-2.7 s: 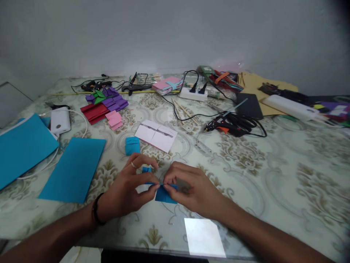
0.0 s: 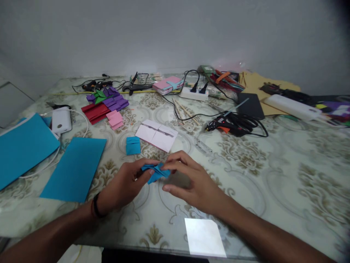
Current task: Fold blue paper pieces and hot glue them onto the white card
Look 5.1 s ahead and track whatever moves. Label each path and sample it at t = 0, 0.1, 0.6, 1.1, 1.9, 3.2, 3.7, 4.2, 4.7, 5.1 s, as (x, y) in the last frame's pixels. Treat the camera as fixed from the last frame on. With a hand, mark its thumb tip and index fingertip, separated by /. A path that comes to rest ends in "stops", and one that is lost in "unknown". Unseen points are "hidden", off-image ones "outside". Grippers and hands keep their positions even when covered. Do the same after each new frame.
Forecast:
left hand: (153, 171)/(160, 162) (153, 171)/(158, 159) (156, 178)/(159, 169) (153, 172)/(157, 165) (151, 169)/(154, 169) (151, 172)/(155, 159) (153, 173)/(150, 185) (154, 173)/(151, 185) (157, 179)/(158, 187) (156, 185)/(160, 193)
right hand: (163, 186)/(161, 173) (164, 181)/(161, 174) (172, 169)/(167, 171) (180, 176)/(167, 169) (171, 172)/(165, 171) (168, 179)/(162, 176) (167, 182)/(161, 181) (166, 182)/(162, 183) (167, 181)/(165, 180) (164, 185)/(163, 186)

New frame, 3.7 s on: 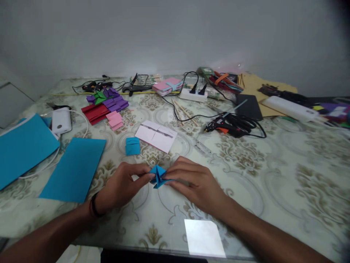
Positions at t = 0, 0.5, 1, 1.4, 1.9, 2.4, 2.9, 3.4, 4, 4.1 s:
partly folded blue paper: (158, 176) (158, 176) (158, 176) (157, 178) (156, 175) (156, 172) (162, 187) (169, 177) (165, 176) (164, 176)
left hand: (152, 174)/(149, 185) (153, 173)/(150, 185) (156, 179)/(157, 187) (155, 185)/(159, 193) (158, 177)/(157, 187) (153, 169)/(152, 182) (158, 186)/(159, 185) (164, 203)/(166, 185) (151, 177)/(155, 182) (152, 177)/(154, 182)
right hand: (166, 182)/(160, 181) (165, 183)/(161, 183) (166, 182)/(164, 180) (163, 185)/(162, 186) (167, 182)/(164, 182) (170, 177)/(166, 178) (165, 184)/(156, 175) (172, 170)/(164, 160) (168, 175)/(163, 166) (167, 176)/(163, 169)

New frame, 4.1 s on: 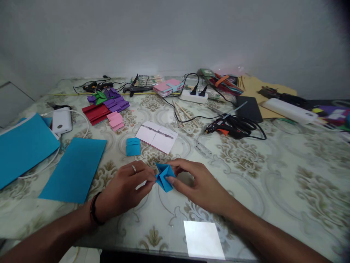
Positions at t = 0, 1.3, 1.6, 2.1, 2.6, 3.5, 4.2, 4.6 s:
partly folded blue paper: (165, 177) (163, 182) (165, 182) (163, 181) (165, 167) (161, 176) (158, 182) (158, 182)
left hand: (153, 178)/(155, 183) (157, 184)/(159, 188) (157, 185)/(159, 191) (155, 184)/(158, 188) (154, 174)/(155, 174) (157, 180)/(157, 178) (157, 181)/(152, 184) (157, 181)/(154, 184)
right hand: (167, 177)/(164, 170) (165, 179)/(170, 186) (165, 184)/(172, 192) (165, 180)/(170, 190) (169, 169)/(175, 185) (166, 177)/(159, 169) (165, 181)/(162, 163) (164, 179)/(166, 163)

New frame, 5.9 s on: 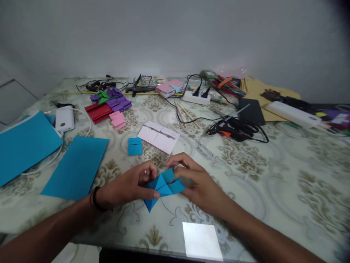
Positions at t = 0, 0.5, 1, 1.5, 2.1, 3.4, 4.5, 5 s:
partly folded blue paper: (163, 186) (159, 177) (159, 179) (158, 174) (156, 175) (157, 177) (164, 183) (164, 186)
left hand: (162, 198)/(154, 181) (159, 186)/(159, 166) (159, 187)/(153, 182) (159, 185)/(156, 163) (157, 180)/(155, 176) (157, 177)/(153, 182) (159, 178)/(150, 186) (159, 179)/(150, 190)
right hand: (170, 181)/(170, 187) (168, 180)/(167, 182) (166, 186)/(167, 187) (170, 177)/(163, 179) (166, 174)/(158, 175) (156, 172)/(160, 178) (161, 170)/(163, 178) (162, 173)/(162, 179)

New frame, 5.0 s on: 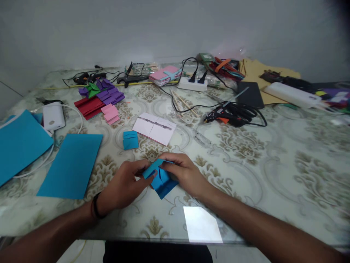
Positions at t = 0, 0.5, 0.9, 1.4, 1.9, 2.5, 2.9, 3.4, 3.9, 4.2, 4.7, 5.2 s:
partly folded blue paper: (161, 178) (157, 174) (153, 176) (155, 168) (159, 167) (159, 168) (158, 165) (157, 168) (158, 167) (160, 163) (162, 168) (155, 168)
left hand: (156, 172)/(147, 183) (153, 166)/(147, 176) (149, 160)/(146, 159) (141, 156)/(140, 154) (148, 164)/(154, 158) (148, 169)/(148, 168) (144, 167)/(147, 167) (142, 164)/(147, 167) (142, 163)/(148, 155) (147, 164)/(147, 161) (151, 169)/(151, 167) (148, 161)/(144, 167)
right hand: (159, 165)/(159, 172) (154, 163)/(160, 171) (151, 167)/(161, 172) (155, 162)/(157, 153) (157, 160)/(158, 150) (156, 161)/(156, 152) (155, 163)/(155, 155) (152, 172)/(156, 174) (150, 168)/(156, 173) (152, 167)/(155, 170) (153, 166)/(164, 171) (152, 170)/(159, 174)

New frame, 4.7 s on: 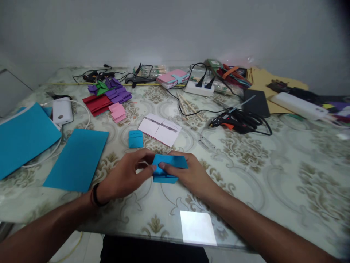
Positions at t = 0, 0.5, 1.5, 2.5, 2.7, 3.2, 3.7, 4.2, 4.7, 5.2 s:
partly folded blue paper: (167, 167) (160, 167) (158, 168) (162, 166) (161, 164) (158, 165) (155, 167) (159, 172) stops
left hand: (156, 168)/(157, 166) (154, 160)/(149, 165) (149, 160)/(144, 169) (149, 165)/(156, 163) (147, 165)/(154, 160) (155, 163)/(152, 153) (155, 164)/(152, 165) (156, 168)/(156, 170) (157, 169)/(159, 169) (155, 161)/(153, 171)
right hand: (159, 165)/(169, 170) (158, 168)/(164, 173) (159, 162)/(162, 172) (176, 162)/(171, 160) (176, 163)/(168, 159) (162, 159)/(164, 149) (161, 159)/(162, 161) (163, 161)/(167, 165) (164, 161)/(165, 164) (167, 166)/(163, 161)

